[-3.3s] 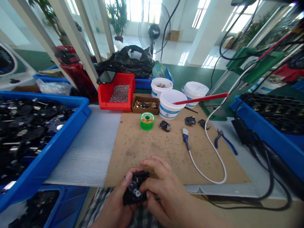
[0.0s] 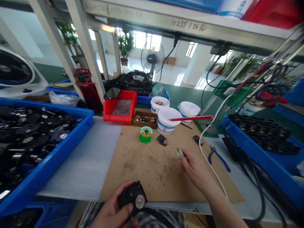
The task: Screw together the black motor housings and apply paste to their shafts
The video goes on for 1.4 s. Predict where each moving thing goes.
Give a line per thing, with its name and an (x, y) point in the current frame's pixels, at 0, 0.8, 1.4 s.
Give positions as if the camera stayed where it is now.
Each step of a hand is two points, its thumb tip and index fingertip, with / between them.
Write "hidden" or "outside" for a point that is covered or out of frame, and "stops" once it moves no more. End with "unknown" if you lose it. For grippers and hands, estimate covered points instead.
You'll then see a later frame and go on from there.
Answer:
white and green test plug with white cable: (181, 155) (152, 210) (152, 211)
right hand: (179, 156)/(174, 155) (153, 217)/(147, 197) (153, 217)/(147, 200)

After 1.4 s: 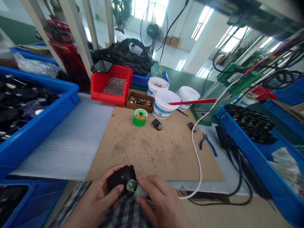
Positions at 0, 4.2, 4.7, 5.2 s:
black square motor housing with gears: (122, 182) (117, 198) (119, 194) (120, 188)
black motor plate with silver disc: (126, 181) (122, 194) (130, 188) (154, 139)
white and green test plug with white cable: (141, 191) (160, 161) stops
right hand: (141, 196)/(136, 180) (114, 206)/(123, 207) (111, 214)/(122, 208) (156, 141)/(155, 150)

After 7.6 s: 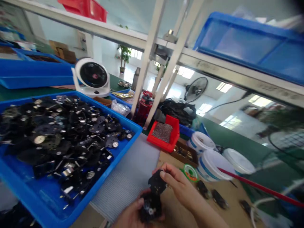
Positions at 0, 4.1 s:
black motor plate with silver disc: (157, 182) outside
right hand: (161, 171)/(161, 179) outside

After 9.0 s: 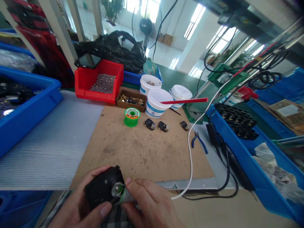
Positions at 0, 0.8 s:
right hand: (127, 201)/(124, 184) (127, 186)/(128, 204)

